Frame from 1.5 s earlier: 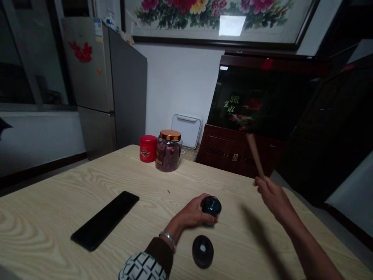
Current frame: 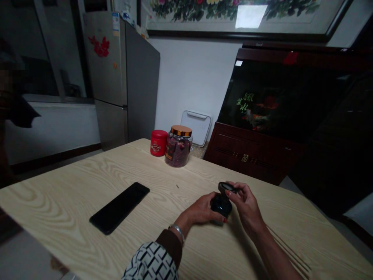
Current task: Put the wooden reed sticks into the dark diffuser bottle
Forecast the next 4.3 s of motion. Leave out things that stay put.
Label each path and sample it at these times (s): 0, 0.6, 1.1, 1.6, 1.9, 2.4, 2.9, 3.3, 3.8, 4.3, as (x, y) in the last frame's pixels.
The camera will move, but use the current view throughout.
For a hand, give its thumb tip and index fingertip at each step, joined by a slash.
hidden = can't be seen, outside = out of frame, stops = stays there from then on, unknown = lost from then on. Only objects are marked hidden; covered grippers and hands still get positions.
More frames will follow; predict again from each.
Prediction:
dark glass diffuser bottle: (220, 206) (217, 205) (218, 206) (219, 206) (218, 206) (219, 206) (221, 203) (222, 198) (227, 198) (227, 198)
left hand: (226, 224)/(225, 199) (228, 224)/(228, 198) (227, 224)/(227, 198) (227, 224)/(227, 200) (227, 224)/(227, 200) (227, 223)/(227, 197) (226, 218)/(222, 190) (217, 200)/(212, 190) (226, 205)/(212, 211) (220, 150)/(219, 179)
right hand: (228, 190)/(235, 187) (223, 204)/(232, 178) (240, 196)/(246, 179) (248, 193)/(249, 179) (262, 192)/(255, 186) (227, 199)/(228, 184) (226, 194)/(231, 182) (231, 190)/(235, 182) (230, 201)/(229, 215) (293, 164)/(276, 192)

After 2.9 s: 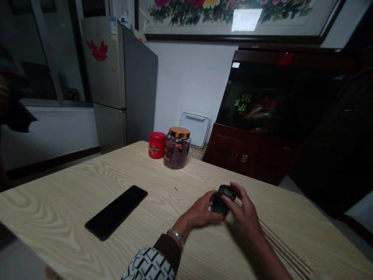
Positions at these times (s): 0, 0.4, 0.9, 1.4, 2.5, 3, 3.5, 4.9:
dark glass diffuser bottle: (219, 205) (221, 200) (225, 200) (225, 200) (220, 199) (219, 207) (220, 208) (218, 204)
round dark bottle cap: (227, 193) (226, 187) (227, 187) (227, 187) (225, 186) (223, 196) (227, 197) (222, 243)
left hand: (225, 221)/(221, 191) (216, 202)/(211, 192) (225, 207)/(212, 213) (217, 152)/(217, 180) (225, 213)/(215, 188) (227, 222)/(222, 203) (227, 225)/(222, 205) (226, 218)/(220, 198)
right hand: (225, 196)/(230, 183) (230, 192)/(235, 183) (229, 203)/(228, 217) (291, 164)/(274, 193) (220, 189)/(223, 179) (220, 196)/(226, 194) (226, 206)/(218, 190) (222, 258)/(229, 239)

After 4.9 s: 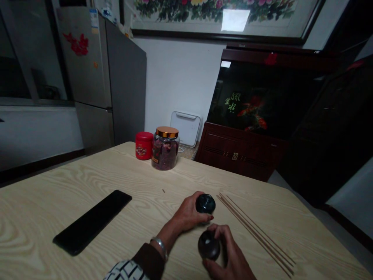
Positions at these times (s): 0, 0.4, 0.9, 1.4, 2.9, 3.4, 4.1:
bunch of wooden reed sticks: (254, 231) (254, 231) (233, 212) (230, 205) stops
single wooden reed stick: hidden hidden hidden (240, 201) (208, 174) stops
single wooden reed stick: hidden hidden hidden hidden hidden (222, 210) (224, 189)
right hand: (207, 262)/(215, 241) (246, 221)/(250, 215) (234, 208)/(238, 214) (241, 199)/(245, 208) (214, 177)/(212, 180) (225, 214)/(224, 212) (224, 188)/(226, 193)

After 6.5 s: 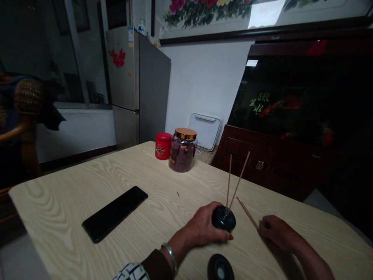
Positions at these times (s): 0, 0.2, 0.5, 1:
single wooden reed stick: hidden (260, 219) (273, 193) (261, 183)
right hand: (261, 229)/(264, 233) (259, 218)/(267, 227) (279, 185)/(278, 188) (260, 182)/(261, 184)

